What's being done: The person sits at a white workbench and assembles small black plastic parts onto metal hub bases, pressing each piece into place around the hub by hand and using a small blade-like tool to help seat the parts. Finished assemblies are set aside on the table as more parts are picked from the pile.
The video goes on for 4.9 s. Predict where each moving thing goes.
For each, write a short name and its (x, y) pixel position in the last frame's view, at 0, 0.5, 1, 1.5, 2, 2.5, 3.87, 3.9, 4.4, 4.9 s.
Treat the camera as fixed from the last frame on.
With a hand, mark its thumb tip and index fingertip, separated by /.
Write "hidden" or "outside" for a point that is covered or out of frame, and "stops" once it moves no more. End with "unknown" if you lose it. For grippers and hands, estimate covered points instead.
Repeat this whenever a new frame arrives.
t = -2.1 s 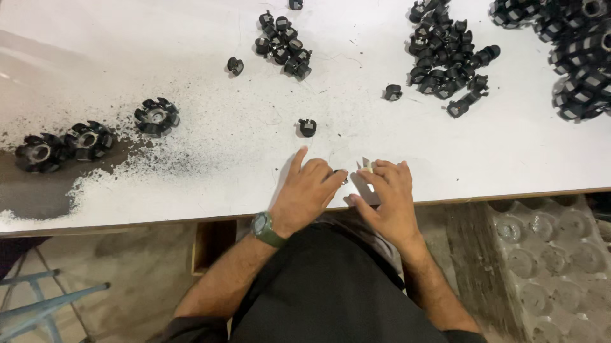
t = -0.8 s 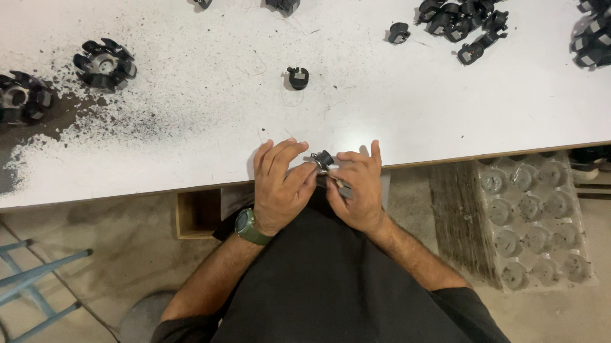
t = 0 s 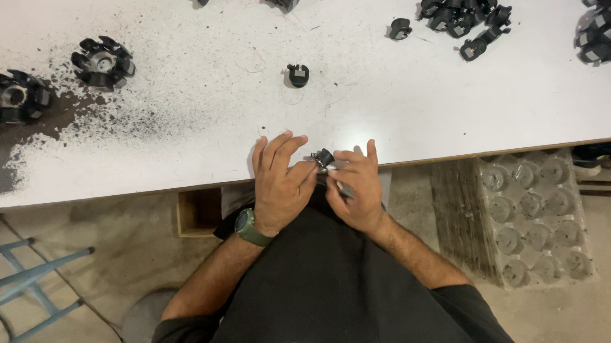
small blade tool with taped handle: (338, 183) (335, 181) (345, 139) (340, 145) (337, 149) (348, 155) (351, 167) (351, 167) (351, 165) (345, 179)
small black plastic bobbin: (324, 157) (324, 157) (329, 153) (324, 158) (322, 163) (330, 157) (337, 151) (337, 151) (338, 150) (328, 157)
left hand: (315, 167)/(311, 167) (314, 169)/(314, 167) (319, 162)/(317, 141) (310, 171)/(309, 161) (312, 164)/(310, 156) (320, 164)/(312, 163) (330, 160)/(321, 159) (331, 160)/(322, 159) (331, 159)/(322, 159) (320, 167)/(313, 166)
right hand: (332, 180)/(334, 175) (330, 175)/(328, 170) (334, 164)/(338, 146) (328, 170)/(336, 155) (326, 174)/(331, 158) (343, 167)/(342, 161) (345, 168)/(349, 160) (345, 168)/(349, 159) (347, 165)/(351, 157) (337, 173)/(338, 168)

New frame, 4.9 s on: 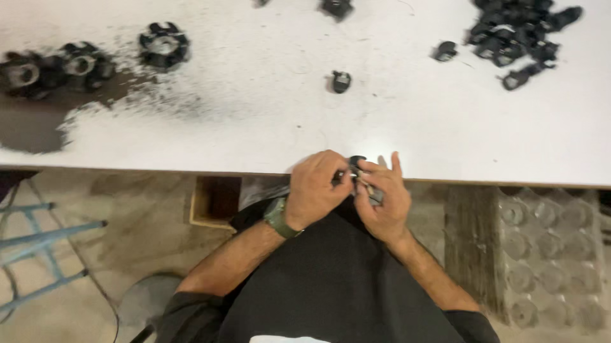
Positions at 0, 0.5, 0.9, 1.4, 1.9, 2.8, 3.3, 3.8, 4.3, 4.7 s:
small blade tool with taped handle: (369, 189) (368, 191) (417, 134) (396, 121) (388, 126) (388, 139) (384, 148) (372, 187) (367, 189) (366, 191)
small black plastic bobbin: (356, 165) (355, 166) (397, 119) hidden hidden hidden hidden hidden hidden hidden
small black plastic bobbin: (341, 81) (341, 81) (341, 81) (353, 75) (359, 138) (363, 146) (357, 149) (357, 153) stops
left hand: (347, 173)/(341, 170) (346, 173)/(341, 171) (345, 165)/(342, 157) (375, 76)/(347, 64) (373, 149)/(358, 127) (366, 161)/(367, 147) (356, 176)/(345, 157) (347, 169)/(347, 160) (344, 170)/(344, 168) (344, 166)/(343, 164)
right hand: (361, 182)/(364, 177) (360, 183)/(362, 177) (408, 133)/(413, 124) (402, 133)/(396, 133) (385, 157)/(386, 146) (379, 165)/(390, 155) (361, 173)/(374, 154) (362, 182)/(366, 173) (358, 181)/(361, 175) (359, 183)/(361, 176)

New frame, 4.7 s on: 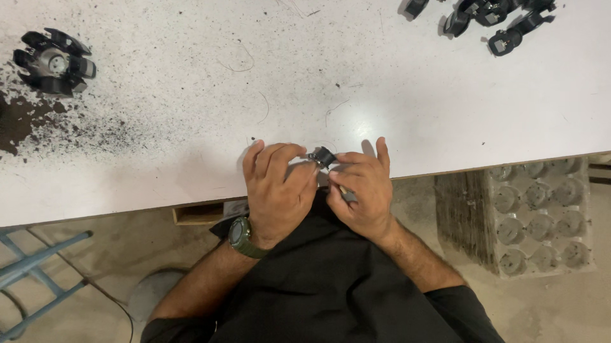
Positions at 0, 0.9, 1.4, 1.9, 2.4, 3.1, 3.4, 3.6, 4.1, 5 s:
small blade tool with taped handle: (343, 191) (353, 162) (348, 140) (343, 146) (341, 147) (342, 190) (346, 189) (347, 190) (361, 113) (286, 177)
small black plastic bobbin: (323, 157) (324, 154) (329, 158) (328, 161) (327, 164) (329, 165) (330, 165) (331, 163) (354, 118) (404, 21)
left hand: (315, 168)/(312, 167) (309, 166)/(304, 153) (326, 161)/(322, 156) (317, 168)/(316, 158) (317, 162)/(315, 153) (318, 173)/(312, 171) (319, 175)/(313, 173) (321, 175)/(316, 171) (236, 147)/(230, 144) (204, 37)/outside
right hand: (335, 182)/(335, 177) (351, 173)/(342, 167) (331, 165)/(339, 151) (325, 169)/(334, 155) (323, 172)/(334, 158) (331, 184)/(337, 177) (335, 180)/(338, 175) (337, 181)/(337, 176) (363, 122)/(366, 110) (286, 186)/(287, 181)

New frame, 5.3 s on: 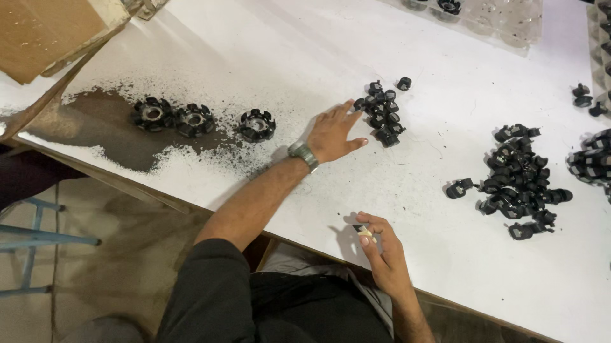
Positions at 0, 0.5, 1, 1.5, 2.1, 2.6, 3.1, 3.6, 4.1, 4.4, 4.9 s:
small blade tool with taped handle: (365, 232) (329, 255) (334, 254) (367, 254) (408, 266) (394, 269) (383, 267) (383, 281) (379, 282) (379, 282) (384, 283)
black stator with metal hub: (257, 125) (257, 125) (253, 127) (318, 188) (357, 234) (365, 257) stops
black stator with metal hub: (194, 120) (194, 120) (202, 117) (241, 144) (305, 187) stops
black stator with metal hub: (152, 114) (152, 114) (168, 109) (275, 135) (316, 149) stops
left hand: (368, 141)/(360, 107) (269, 253)/(277, 227) (254, 108)/(220, 94) (318, 200)/(316, 155) (351, 275)/(366, 215) (368, 291)/(371, 238) (347, 250)/(345, 240) (366, 260)/(368, 247) (364, 261)/(365, 251) (361, 261)/(364, 253) (363, 260)/(361, 255)
right hand: (363, 237)/(361, 237) (327, 258)/(331, 253) (331, 258)/(333, 253) (365, 258)/(365, 253) (405, 269)/(408, 265) (385, 269)/(401, 266) (376, 264)/(388, 262) (375, 276)/(384, 271) (372, 277)/(380, 271) (370, 275)/(379, 268) (374, 275)/(383, 272)

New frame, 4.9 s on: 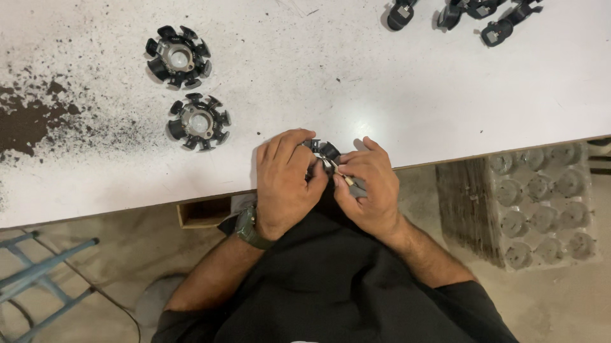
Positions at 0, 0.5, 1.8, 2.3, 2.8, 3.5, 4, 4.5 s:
small blade tool with taped handle: (347, 179) (347, 181) (339, 174) (342, 178) (340, 178) (405, 110) (367, 147) (348, 151)
black stator with metal hub: (318, 163) (319, 164) (320, 166) (319, 166) (320, 163) (442, 87) stops
black stator with metal hub: (199, 122) (199, 122) (199, 122) (199, 122) (199, 122) (209, 121) (304, 147) (317, 158)
left hand: (317, 165)/(312, 162) (318, 164)/(313, 164) (307, 155)/(307, 145) (308, 161)/(306, 153) (310, 162)/(307, 152) (240, 143)/(184, 98) (305, 175)/(301, 113) (316, 185)/(318, 118)
right hand: (336, 174)/(342, 169) (336, 173)/(338, 170) (329, 170)/(333, 164) (331, 171)/(335, 167) (325, 166)/(329, 163) (407, 113)/(415, 106) (368, 151)/(377, 143) (343, 154)/(351, 143)

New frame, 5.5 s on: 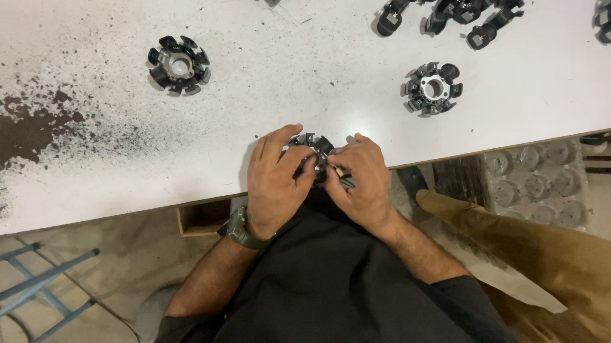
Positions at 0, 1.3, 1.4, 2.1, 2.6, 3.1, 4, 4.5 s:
small blade tool with taped handle: (340, 172) (340, 170) (340, 170) (342, 157) (341, 167) (340, 170) (397, 132) (429, 112)
black stator with metal hub: (310, 158) (313, 157) (312, 157) (309, 158) (314, 159) (316, 163) (377, 129) (413, 110)
black stator with metal hub: (179, 65) (179, 65) (179, 65) (179, 65) (179, 65) (179, 65) (179, 65) (233, 111)
left hand: (311, 159)/(309, 150) (313, 157)/(310, 154) (313, 157)/(309, 154) (306, 149)/(307, 137) (307, 149)/(306, 139) (304, 156)/(303, 146) (210, 110)/(186, 97) (249, 151)/(198, 68)
right hand: (329, 167)/(333, 158) (331, 165)/(332, 157) (330, 164)/(330, 157) (333, 154)/(338, 147) (330, 162)/(334, 155) (328, 164)/(332, 158) (385, 127)/(391, 120) (424, 117)/(435, 111)

